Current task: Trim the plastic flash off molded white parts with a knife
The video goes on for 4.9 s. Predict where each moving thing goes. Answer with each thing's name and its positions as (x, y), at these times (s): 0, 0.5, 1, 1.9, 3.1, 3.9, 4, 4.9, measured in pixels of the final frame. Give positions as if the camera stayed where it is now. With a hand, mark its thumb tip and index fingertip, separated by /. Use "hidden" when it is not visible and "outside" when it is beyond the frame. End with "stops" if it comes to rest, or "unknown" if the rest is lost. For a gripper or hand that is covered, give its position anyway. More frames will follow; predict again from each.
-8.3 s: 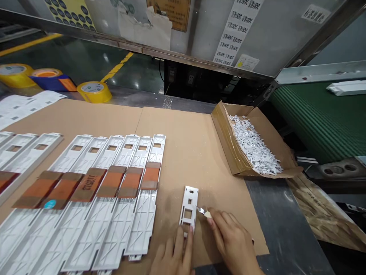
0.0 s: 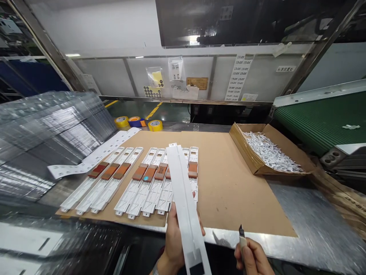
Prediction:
utility knife with cream handle: hidden hidden outside outside (234, 259) (218, 249) stops
long white plastic part with one square hole: (186, 210) (186, 213) (173, 207) (174, 207) (174, 195) (164, 193) stops
left hand: (176, 201)/(192, 194) (176, 199)/(193, 193) (168, 184)/(177, 174) (169, 185)/(177, 175) (174, 191)/(180, 188) (181, 195)/(169, 191) stops

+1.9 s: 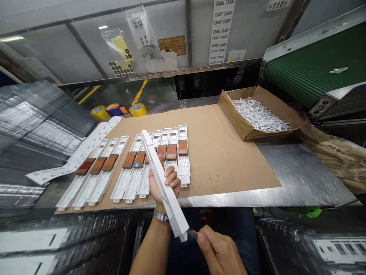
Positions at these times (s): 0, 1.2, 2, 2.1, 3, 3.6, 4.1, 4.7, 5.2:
utility knife with cream handle: (196, 235) (225, 217) (211, 211) (211, 211) (211, 211) (220, 205) (220, 201) (253, 185) (220, 207)
long white plastic part with one square hole: (164, 185) (161, 175) (149, 175) (149, 175) (147, 175) (153, 178) (148, 176) (179, 206) (169, 175)
left hand: (156, 166)/(162, 156) (160, 171)/(168, 167) (166, 174)/(156, 172) (166, 174)/(156, 172) (166, 175)/(154, 172) (165, 174)/(156, 172) (182, 184)/(165, 177) (156, 198)/(164, 209) (175, 181)/(177, 173)
right hand: (199, 235)/(205, 254) (227, 223)/(216, 207) (215, 220)/(212, 202) (215, 220)/(212, 202) (216, 219)/(213, 201) (222, 216)/(221, 197) (205, 205)/(213, 199) (238, 189)/(237, 168) (209, 205)/(202, 195)

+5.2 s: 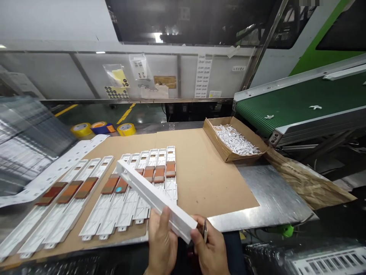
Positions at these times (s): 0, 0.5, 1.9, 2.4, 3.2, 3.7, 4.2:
utility knife with cream handle: (205, 231) (196, 242) (188, 244) (182, 258) (200, 234) (194, 232) (194, 231)
long white plastic part with one square hole: (156, 199) (156, 192) (159, 192) (158, 191) (150, 192) (139, 193) (139, 193)
left hand: (163, 205)/(165, 197) (162, 194)/(160, 198) (167, 197)/(164, 199) (168, 195)/(163, 195) (167, 199)/(149, 191) (168, 200)/(143, 194) (168, 197)/(143, 194)
right hand: (195, 228)/(188, 220) (197, 247)/(193, 261) (189, 242)/(198, 264) (183, 251)/outside (203, 242)/(195, 228) (197, 241)/(193, 227) (197, 239)/(194, 225)

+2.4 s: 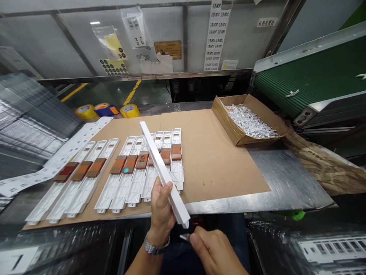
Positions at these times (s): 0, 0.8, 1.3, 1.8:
utility knife with cream handle: (189, 238) (209, 217) (202, 215) (202, 214)
long white plastic part with one square hole: (164, 174) (155, 176) (144, 176) (143, 175)
left hand: (174, 180)/(169, 179) (173, 183)/(154, 173) (175, 184)/(148, 177) (174, 181)/(148, 177)
right hand: (191, 233)/(202, 253) (211, 225)/(204, 212) (205, 223)/(200, 209) (205, 221)/(201, 208)

